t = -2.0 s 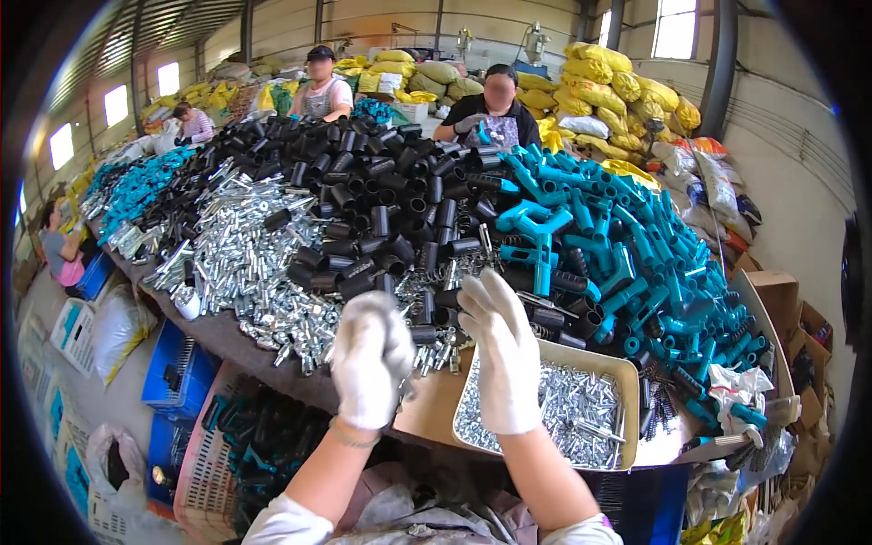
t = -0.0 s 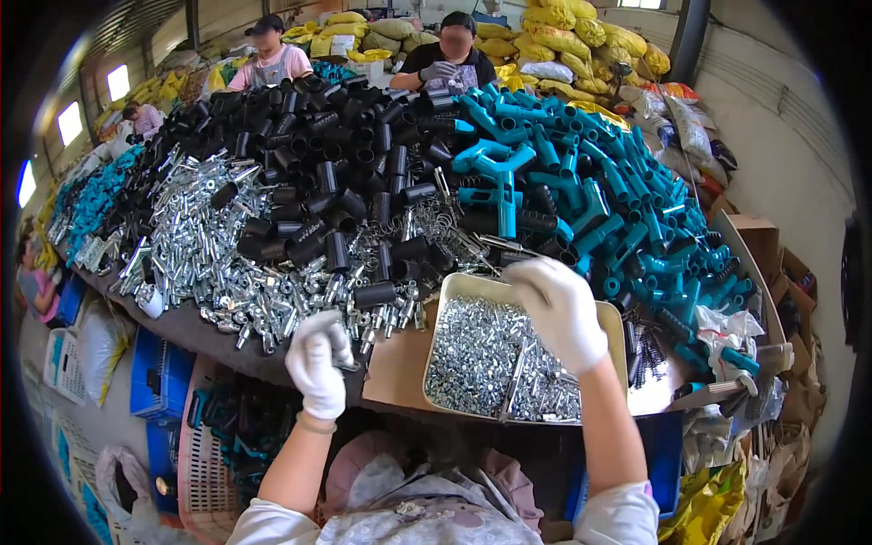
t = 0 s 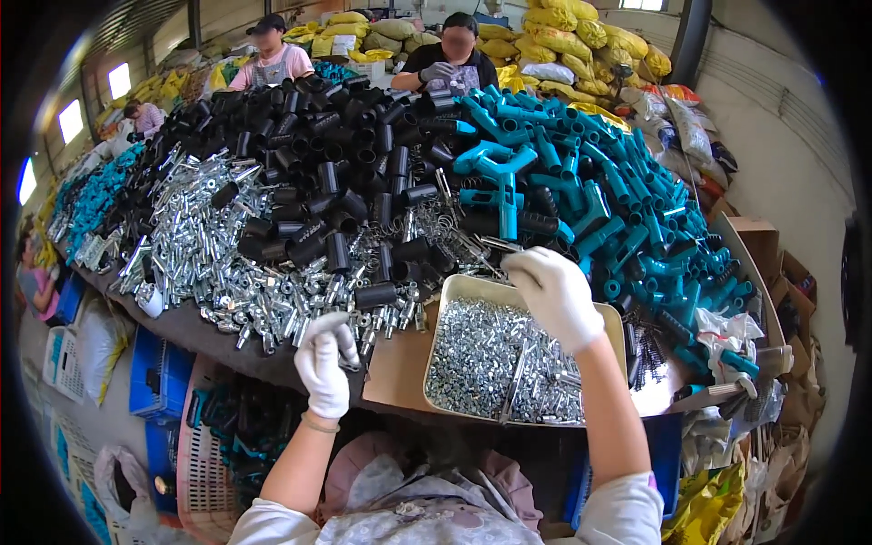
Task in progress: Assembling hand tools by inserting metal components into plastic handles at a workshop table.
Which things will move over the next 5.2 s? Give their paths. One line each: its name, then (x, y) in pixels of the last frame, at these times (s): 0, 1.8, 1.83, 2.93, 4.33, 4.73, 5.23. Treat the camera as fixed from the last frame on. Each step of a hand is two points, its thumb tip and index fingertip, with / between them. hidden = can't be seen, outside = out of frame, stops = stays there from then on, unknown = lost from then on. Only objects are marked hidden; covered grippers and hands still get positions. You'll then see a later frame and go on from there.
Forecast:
slotted steel barrel: hidden (438, 438) (433, 435) (476, 465) (470, 470) (475, 472) (477, 460)
light wire coil spring: hidden hidden hidden (512, 468) hidden hidden (504, 442)
left hand: (315, 337)/(338, 321) (446, 473)/(446, 388) (441, 474)/(440, 386) (465, 479)/(482, 452) (464, 483)/(468, 462) (472, 483)/(476, 463) (481, 490)/(472, 449)
right hand: (517, 284)/(510, 276) (431, 453)/(438, 424) (428, 451)/(434, 423) (497, 478)/(508, 441) (588, 465)/(585, 462) (588, 465)/(586, 467) (534, 481)/(529, 469)

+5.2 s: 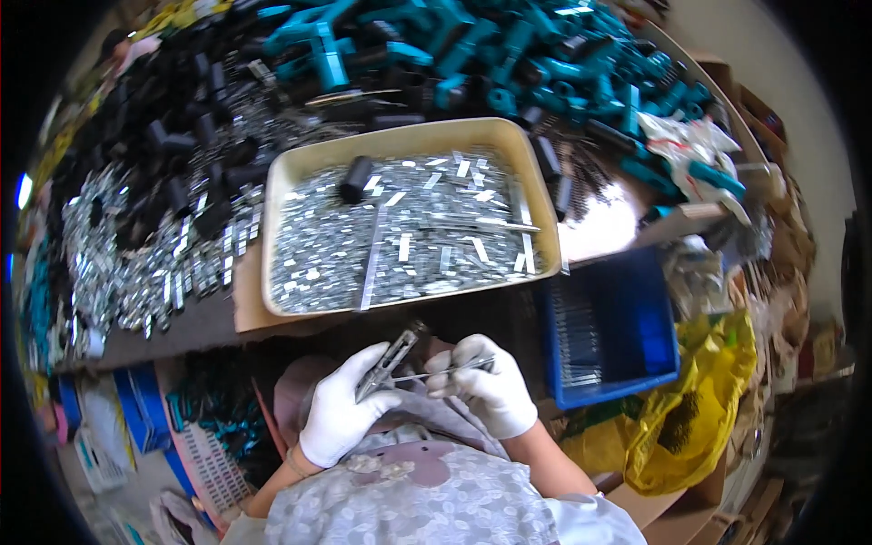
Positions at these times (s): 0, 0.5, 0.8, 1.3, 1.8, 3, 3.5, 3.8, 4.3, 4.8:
slotted steel barrel: (387, 362) (287, 369) (291, 375) (299, 406) (308, 423) (301, 398) (316, 389) (330, 387) (330, 386) (323, 384)
thin steel firing pin rod: (450, 369) (357, 384) (357, 379) (391, 347) (356, 390) hidden hidden hidden hidden hidden
light wire coil spring: (414, 331) (299, 331) (311, 333) (335, 376) (342, 401) (330, 373) (347, 358) (364, 360) (362, 360) (356, 353)
left hand: (402, 400)/(382, 350) (297, 393)/(282, 353) (309, 400)/(287, 356) (311, 420)/(291, 385) (326, 436)/(313, 402) (316, 406)/(299, 380) (330, 402)/(317, 372) (341, 404)/(332, 371) (340, 401)/(324, 367) (335, 400)/(317, 371)
right hand: (460, 374)/(454, 359) (361, 398)/(352, 375) (360, 387)/(358, 375) (411, 347)/(409, 329) (341, 422)/(349, 379) (365, 394)/(345, 361) (418, 256)/(420, 206) (422, 264)/(424, 221) (408, 263)/(412, 223) (352, 56)/(359, 53)

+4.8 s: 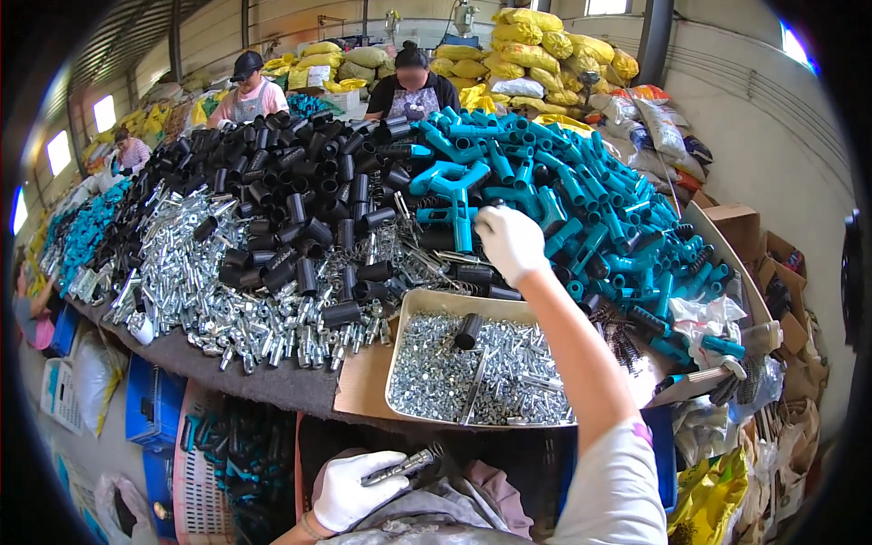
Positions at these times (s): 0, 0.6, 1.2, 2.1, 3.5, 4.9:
slotted steel barrel: (399, 469) (366, 451) (387, 491) hidden hidden hidden
teal slotted plastic sleeve: (462, 221) (464, 324) (441, 485) (430, 503) (414, 489) (419, 461)
light wire coil spring: (435, 452) (395, 434) hidden hidden hidden hidden
left hand: (406, 483)/(396, 458) (368, 468)/(358, 444) (410, 508)/(407, 470) (442, 520)/(450, 485) (421, 503)/(421, 477) (407, 486)/(402, 450)
right hand: (478, 227)/(482, 224) (493, 320)/(493, 294) (450, 491)/(443, 468) (443, 500)/(431, 471) (445, 491)/(438, 483) (435, 380)/(444, 371)

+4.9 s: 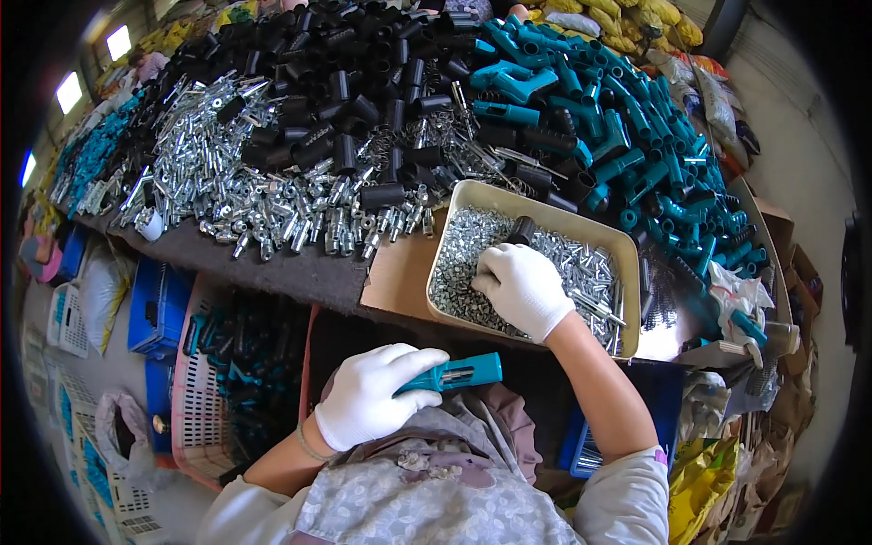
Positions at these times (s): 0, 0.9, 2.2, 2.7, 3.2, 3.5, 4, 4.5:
teal slotted plastic sleeve: (452, 373) (442, 365) (421, 385) (446, 358) (434, 325) (435, 327) (443, 330) (454, 335)
small steel pin: hidden hidden hidden hidden (513, 321) (484, 326) (436, 334) hidden
left hand: (433, 402)/(437, 358) (424, 393)/(430, 348) (439, 410)/(432, 331) (424, 390)/(431, 352) (419, 344)/(428, 321) (416, 346)/(427, 321) (422, 351)/(434, 325) (432, 364)/(441, 335)
right hand: (478, 284)/(489, 276) (511, 278)/(498, 263) (460, 390)/(436, 366) (499, 272)/(502, 266) (513, 323)/(497, 317) (479, 341)/(468, 331) (449, 348)/(439, 330) (439, 344)/(443, 315)

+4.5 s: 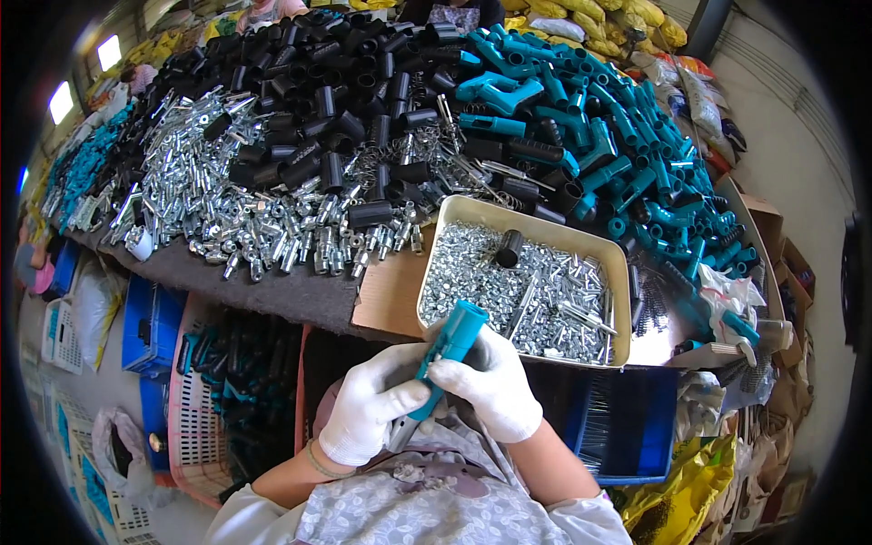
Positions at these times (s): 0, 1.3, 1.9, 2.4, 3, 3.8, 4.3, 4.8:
teal slotted plastic sleeve: (447, 354) (468, 355) (455, 407) (488, 411) (489, 403) (460, 377) (438, 368) (414, 359)
black grip sleeve: (508, 248) (505, 283) (481, 364) (503, 410) (503, 401) (470, 375) (447, 364) (422, 353)
dark coil spring: hidden hidden hidden hidden (656, 321) (518, 364) hidden hidden
left hand: (426, 384)/(434, 353) (445, 374)/(456, 355) (482, 399)/(477, 347) (496, 438)/(489, 400) (502, 431)/(489, 394) (471, 406)/(461, 359) (456, 404)/(442, 341) (431, 394)/(412, 334)
right hand: (432, 364)/(435, 334) (517, 273)/(507, 248) (480, 357)/(490, 340) (643, 329)/(649, 328) (659, 318)/(664, 309) (542, 374)/(534, 353) (527, 169)/(534, 154) (613, 199)/(572, 185)

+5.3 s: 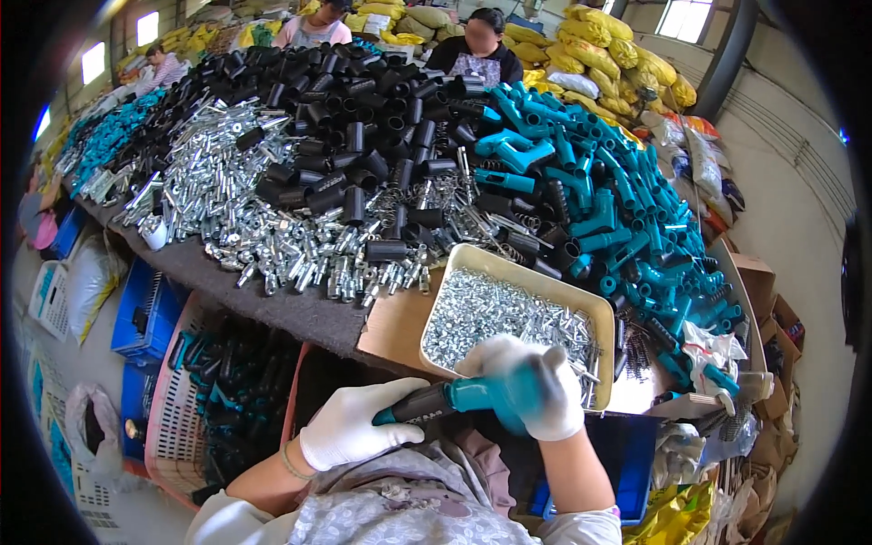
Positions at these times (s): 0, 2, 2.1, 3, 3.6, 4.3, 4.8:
slotted steel barrel: hidden hidden hidden (395, 413) (374, 422) (388, 441) (402, 437)
teal slotted plastic sleeve: (406, 409) hidden hidden (410, 438) (413, 444) (416, 452) (435, 452)
black grip sleeve: (424, 403) (338, 390) (356, 418) hidden hidden hidden hidden
teal pistol-grip handle: (501, 392) (412, 385) (415, 409) (438, 480) (506, 447) (500, 455) (512, 451)
steel nozzle tip: hidden hidden hidden (243, 270) (348, 409) (364, 431) (372, 421)
left hand: (424, 439)/(422, 385) (349, 417)/(352, 398) (352, 436)/(361, 420) (251, 279)/(248, 269) (353, 403)/(353, 399) (359, 441)/(370, 432) (366, 440)/(376, 417)
right hand: (556, 359)/(478, 372) (471, 425)/(450, 414) (456, 441)/(443, 425) (385, 446)/(389, 422) (384, 442)/(387, 405) (392, 458)/(384, 430) (403, 458)/(403, 427)

